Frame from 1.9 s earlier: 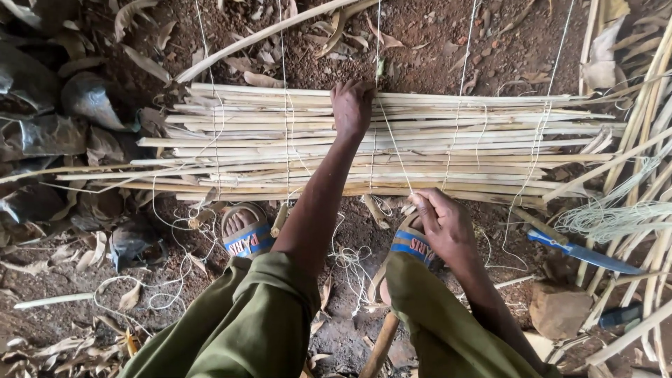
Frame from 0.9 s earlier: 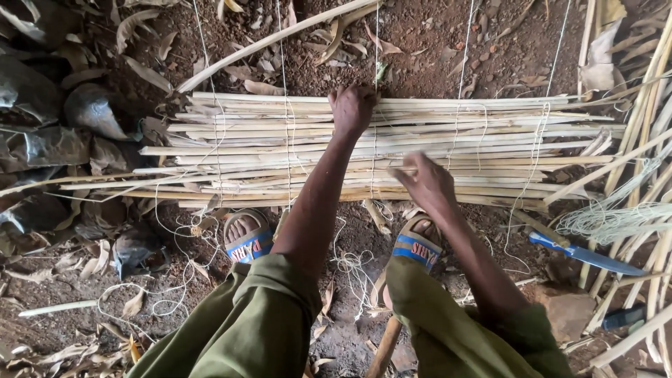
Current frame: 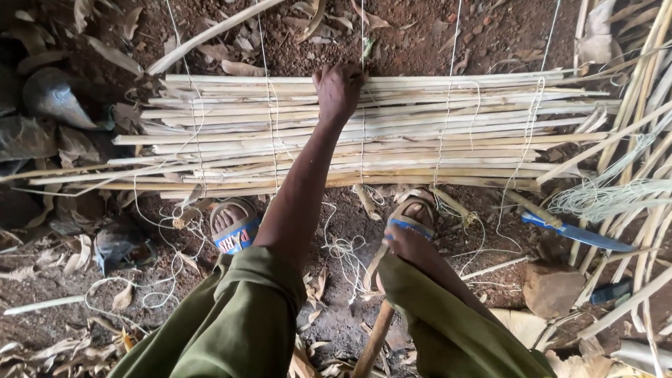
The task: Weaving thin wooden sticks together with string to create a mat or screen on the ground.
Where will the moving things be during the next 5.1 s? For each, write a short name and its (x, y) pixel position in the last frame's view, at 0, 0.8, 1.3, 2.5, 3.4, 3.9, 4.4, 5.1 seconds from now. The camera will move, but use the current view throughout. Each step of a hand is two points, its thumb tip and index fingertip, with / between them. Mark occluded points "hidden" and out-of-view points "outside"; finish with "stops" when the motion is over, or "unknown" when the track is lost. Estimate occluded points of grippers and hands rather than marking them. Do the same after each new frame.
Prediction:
white weaving string: (376, 168) (366, 109) stops
white weaving string: (478, 105) (482, 105) (475, 110) (467, 43) (522, 110) (494, 160) (464, 154) (448, 98)
left hand: (358, 76)/(359, 80) (446, 75)/(445, 81) (445, 67)/(444, 79) (442, 69)/(442, 79) (436, 71)/(433, 81) (432, 71)/(430, 78) (433, 73)/(435, 79) (435, 77)/(437, 84)
right hand: (386, 241)/(388, 226) (470, 127)/(484, 127) (491, 136)/(481, 129) (456, 61)/(453, 56) (587, 131)/(574, 139) (605, 308)/(594, 307) (490, 229)/(487, 234) (459, 107)/(452, 102)

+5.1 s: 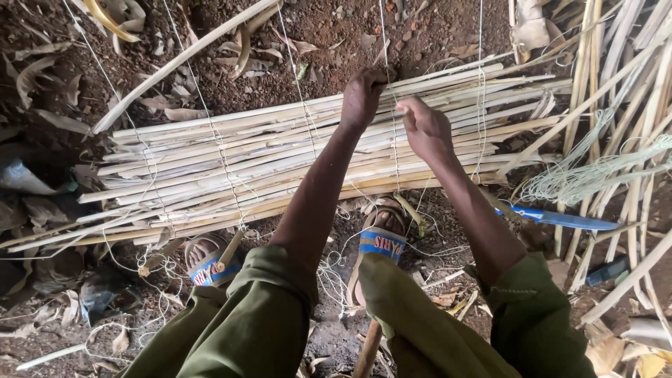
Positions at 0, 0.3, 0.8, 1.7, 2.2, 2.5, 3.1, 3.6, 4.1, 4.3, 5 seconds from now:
white weaving string: (395, 100) (393, 113) (395, 116) (389, 71) (451, 163) stops
white weaving string: (482, 113) (482, 113) (482, 113) (482, 113) (482, 113) (491, 122) (528, 79) (528, 17) (500, 38) (499, 38) (642, 20)
left hand: (381, 80)/(383, 87) (381, 85)/(384, 87) (383, 80)/(384, 92) (385, 80)/(387, 85) (383, 84)/(389, 91) (423, 64)/(432, 61) (475, 68)/(487, 59) (461, 65)/(465, 77) (468, 56)/(471, 71) (466, 56)/(468, 72) (463, 63)/(468, 76)
right hand: (406, 108)/(400, 103) (407, 133)/(400, 129) (402, 132)/(406, 133) (395, 70)/(393, 68) (530, 24)/(544, 13) (480, 91)/(487, 100) (510, 94)/(500, 88) (515, 39)/(518, 35) (477, 64)/(476, 57) (471, 58)/(476, 60) (596, 61)/(590, 70)

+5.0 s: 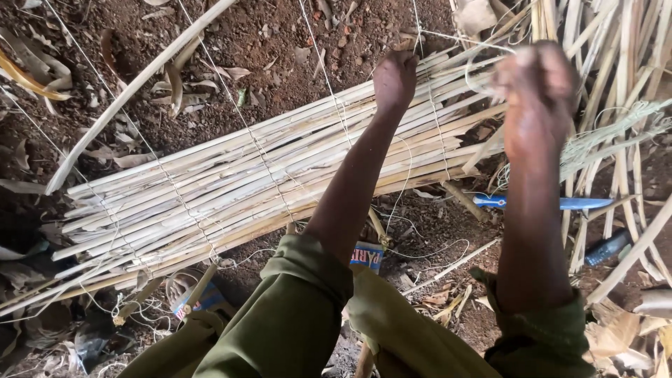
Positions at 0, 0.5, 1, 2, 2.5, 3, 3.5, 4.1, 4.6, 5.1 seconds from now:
long curved pale stick: (131, 88) (131, 88) (131, 88) (131, 88) (131, 88) (131, 88) outside (240, 59) (262, 87) (266, 94)
white weaving string: (472, 42) (475, 124) (454, 134) (452, 143) (431, 152) (375, 113) stops
left hand: (406, 58)/(414, 71) (401, 60)/(412, 72) (401, 57)/(413, 71) (407, 92)/(433, 54) (270, 141)/(266, 138) (33, 227)/(34, 215) (50, 176)/(49, 162) (39, 181)/(46, 170) (76, 164)/(81, 169) (87, 163)/(89, 171)
right hand: (507, 55)/(505, 64) (513, 171)/(507, 180) (478, 175)/(480, 190) (453, 176)/(456, 162) (416, 224)/(431, 203) (418, 214)/(422, 209) (197, 199)/(177, 182) (165, 105)/(137, 97) (183, 120)/(178, 111) (188, 131)/(175, 118)

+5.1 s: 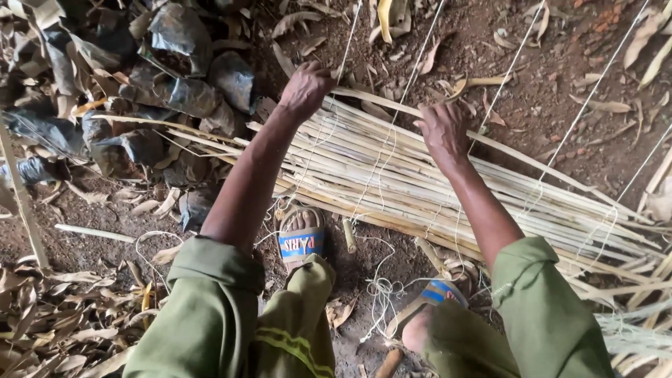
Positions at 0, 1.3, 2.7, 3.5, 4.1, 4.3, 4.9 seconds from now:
long curved pale stick: (488, 142) (496, 140) (489, 126) (477, 132) (493, 150) (495, 148) (482, 134)
white weaving string: (329, 128) (329, 128) (337, 128) (336, 74) stops
right hand: (419, 121)/(424, 108) (412, 115)/(413, 113) (334, 75)/(338, 91) (343, 84)/(341, 80) (337, 76)/(341, 82) (338, 81)/(332, 82) (335, 85)/(337, 86)

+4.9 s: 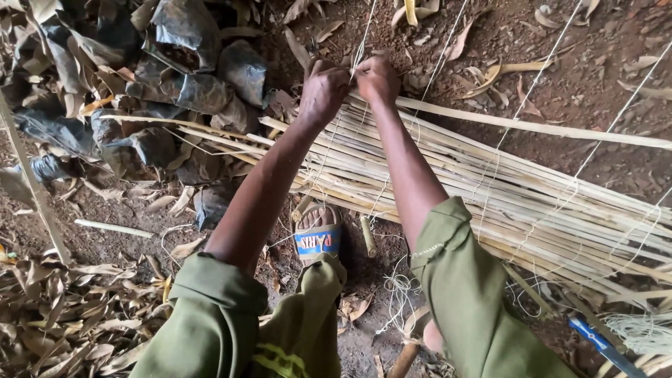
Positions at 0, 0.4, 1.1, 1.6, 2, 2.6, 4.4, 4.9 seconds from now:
long curved pale stick: (514, 124) (517, 123) (517, 120) (515, 116) (523, 117) (518, 110) (520, 115) (531, 116)
white weaving string: (357, 61) (357, 59) (370, 60) (498, 79) (457, 66) (423, 55) hidden hidden
left hand: (358, 82)/(350, 86) (355, 79)/(350, 85) (352, 80)/(347, 84) (348, 75)/(345, 80) (344, 72)/(346, 75) (344, 65)/(344, 74) (340, 73)/(343, 76) (345, 68)/(347, 72)
right hand: (354, 71)/(356, 72) (355, 63)/(361, 68) (387, 52)/(379, 56) (637, 184)/(587, 126) unknown

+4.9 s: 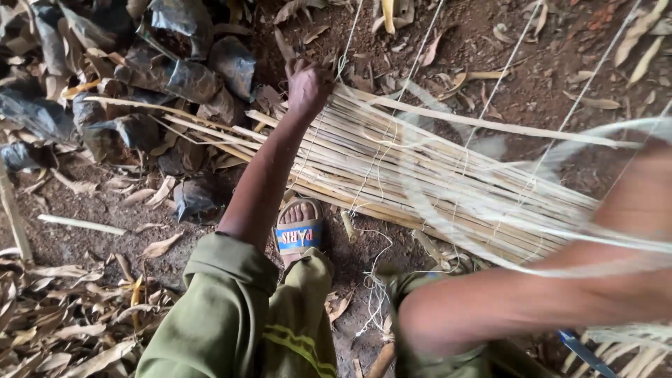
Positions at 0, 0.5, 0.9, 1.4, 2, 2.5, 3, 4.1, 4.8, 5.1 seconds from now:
long curved pale stick: (499, 127) (495, 129) (496, 132) (491, 124) (485, 123) (488, 125) (487, 124) (492, 136) stops
white weaving string: hidden (283, 211) (314, 221) (333, 134) (325, 131) (335, 121) (334, 127) (328, 135) (326, 175) (326, 175)
white weaving string: (386, 147) (386, 147) (386, 147) (386, 147) (386, 147) (386, 147) (386, 147) (386, 147) (400, 124) (438, 117)
left hand: (332, 79)/(334, 83) (321, 78)/(322, 90) (316, 80)/(321, 90) (331, 76)/(334, 88) (337, 79)/(332, 90) (324, 77)/(322, 92) (325, 76)/(322, 91) (331, 74)/(327, 86) (370, 103)/(375, 106) (402, 105)/(395, 114)

